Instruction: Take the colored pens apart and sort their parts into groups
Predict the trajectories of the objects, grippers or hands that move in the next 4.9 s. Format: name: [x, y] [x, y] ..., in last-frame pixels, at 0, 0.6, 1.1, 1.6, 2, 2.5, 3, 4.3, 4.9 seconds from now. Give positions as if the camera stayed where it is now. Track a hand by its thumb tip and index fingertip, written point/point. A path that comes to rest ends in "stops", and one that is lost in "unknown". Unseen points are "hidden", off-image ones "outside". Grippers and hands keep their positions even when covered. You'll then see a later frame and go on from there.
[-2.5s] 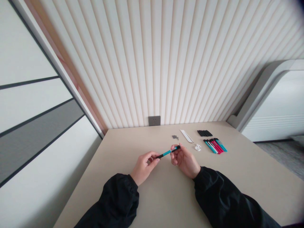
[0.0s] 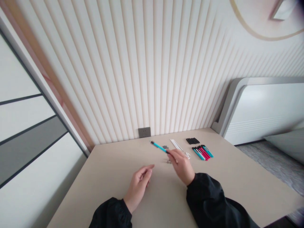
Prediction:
teal pen with black grip: [161, 148] [208, 136] stops
teal pen barrel with black clip: [197, 154] [197, 154] [197, 154] [197, 154] [197, 154] [197, 154] [197, 152] [152, 174] [154, 174]
left hand: [152, 170]/[155, 168] [159, 176]/[162, 180] [160, 176]/[162, 183] [159, 177]/[162, 181] [160, 177]/[162, 182] [160, 180]/[163, 184] [159, 182]/[162, 187] [154, 175]/[156, 175] [154, 177]/[156, 175]
right hand: [169, 157]/[166, 151] [212, 139]/[212, 139] [217, 141]/[215, 140] [214, 139]/[215, 142] [214, 139]/[214, 141] [210, 144]/[208, 143] [197, 153]/[196, 152] [157, 177]/[154, 172] [158, 177]/[155, 174]

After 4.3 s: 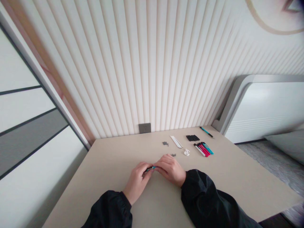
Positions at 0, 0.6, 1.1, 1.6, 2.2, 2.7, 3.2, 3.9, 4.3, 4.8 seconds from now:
white ink refill: hidden hidden hidden hidden [178, 141] [178, 142] [169, 143] [154, 164] [153, 163] [148, 157]
left hand: [153, 170]/[154, 170] [153, 171]/[155, 170] [152, 170]/[154, 169] [152, 171]/[155, 170] [152, 171]/[154, 168] [152, 169]/[154, 167] [146, 165]/[148, 164] [150, 167]/[151, 169] [149, 167]/[149, 168] [141, 167]/[151, 156]
right hand: [156, 171]/[153, 167] [157, 172]/[154, 168] [184, 144]/[183, 144] [184, 146]/[183, 148] [185, 145]/[185, 148] [186, 144]/[186, 148] [179, 145]/[178, 146] [168, 156]/[165, 153] [184, 147]/[182, 147] [189, 155]/[188, 155]

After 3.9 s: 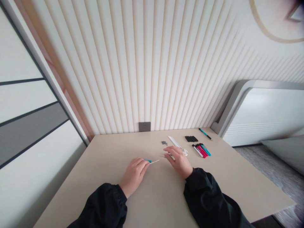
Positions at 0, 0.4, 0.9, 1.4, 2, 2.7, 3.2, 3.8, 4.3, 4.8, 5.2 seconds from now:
teal pen barrel with black clip: [149, 161] [149, 161] [149, 161] [148, 157] [145, 157] [152, 158] [155, 161] [154, 164] [152, 166] [155, 167] [155, 166]
white ink refill: [153, 162] [152, 161] [147, 155] [146, 155] [139, 150] [145, 152] [149, 155] [151, 156] [150, 154] [151, 156] [152, 156]
small white plastic pen part: hidden hidden [184, 152] [182, 147] [165, 155] [161, 155] [162, 159] [161, 162] [160, 165] [160, 167] hidden
left hand: [148, 165]/[150, 167] [147, 164]/[148, 165] [139, 164]/[150, 154] [145, 165]/[148, 162] [141, 159]/[139, 160] [146, 160]/[148, 160] [150, 164]/[152, 163] [150, 167]/[154, 165] [148, 167]/[152, 164] [150, 169]/[153, 167] [149, 168]/[152, 167]
right hand: [167, 155]/[164, 152] [183, 147]/[181, 147] [187, 155]/[186, 156] [183, 147]/[182, 148] [167, 157]/[167, 158] [165, 159]/[163, 156] [165, 161]/[161, 157] [164, 165]/[161, 160] [163, 167]/[160, 167] [162, 174]/[159, 165] [161, 167]/[159, 166]

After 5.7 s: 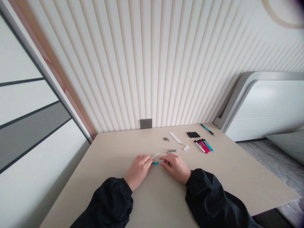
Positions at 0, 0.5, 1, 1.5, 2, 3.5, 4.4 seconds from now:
teal pen barrel with black clip: [155, 163] [150, 159] [150, 159] [151, 158] [151, 158] [148, 159] hidden
white ink refill: [154, 156] [148, 153] [148, 152] [149, 151] [150, 151] [150, 150] [154, 152]
black pen grip section: hidden hidden hidden [189, 135] [189, 135] [152, 158] [154, 156]
left hand: [152, 164]/[154, 164] [148, 161]/[149, 161] [148, 161]/[150, 160] [147, 160]/[152, 157] [147, 160]/[154, 156] [147, 157]/[149, 154] [149, 159]/[153, 156]
right hand: [162, 163]/[159, 160] [171, 153]/[169, 154] [172, 152]/[169, 153] [191, 138]/[190, 137] [189, 137]/[190, 137] [158, 159]/[154, 158] [169, 141]/[169, 142]

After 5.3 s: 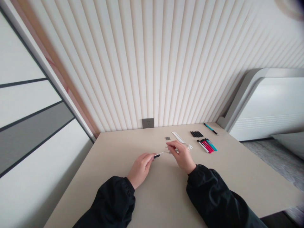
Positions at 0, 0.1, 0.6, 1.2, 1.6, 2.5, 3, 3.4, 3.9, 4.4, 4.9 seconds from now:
black pen grip section: [157, 156] [156, 157] [156, 157] [157, 157] [156, 156] [162, 156] [169, 150] [169, 149] [169, 148] [168, 149] [167, 150]
small metal spring: [167, 144] [168, 144] [165, 151] [163, 153] [162, 150] [161, 150] [160, 151] [161, 152] [161, 153] [163, 155] hidden
left hand: [152, 159]/[158, 156] [152, 159]/[157, 156] [152, 159]/[157, 157] [153, 160]/[157, 158] [152, 159]/[156, 156] [153, 163]/[156, 149] [152, 162]/[158, 153] [152, 162]/[158, 153] [152, 163]/[158, 154] stops
right hand: [171, 147]/[167, 145] [170, 149]/[168, 145] [169, 151]/[166, 148] [167, 152]/[165, 150] [169, 152]/[164, 148] [165, 157]/[162, 156] [172, 147]/[169, 151] [171, 148]/[168, 149] [171, 147]/[169, 147] [171, 147]/[171, 148] [170, 149]/[169, 149]

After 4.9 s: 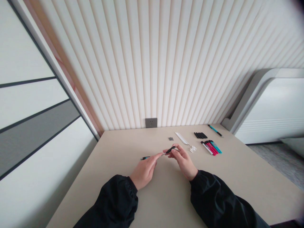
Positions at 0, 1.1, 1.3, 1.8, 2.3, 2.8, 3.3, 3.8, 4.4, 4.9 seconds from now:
black pen grip section: [170, 150] [161, 162] [160, 160] [160, 162] [160, 162] [159, 160] [159, 161] [160, 162] stops
metal pen tip cone: hidden hidden hidden hidden [180, 150] [168, 158] [166, 161] [166, 161] [167, 161] [167, 163]
left hand: [155, 163]/[163, 154] [158, 165]/[161, 162] [158, 164]/[160, 162] [158, 165]/[160, 162] [158, 166]/[160, 162] [158, 164]/[159, 162] [157, 165]/[159, 163] [158, 166]/[160, 162] stops
right hand: [174, 150]/[173, 149] [167, 156]/[166, 157] [186, 145]/[186, 148] [186, 148]/[184, 147] [183, 151]/[180, 150] [169, 159]/[168, 157] [168, 161]/[166, 160] [167, 162]/[166, 162] stops

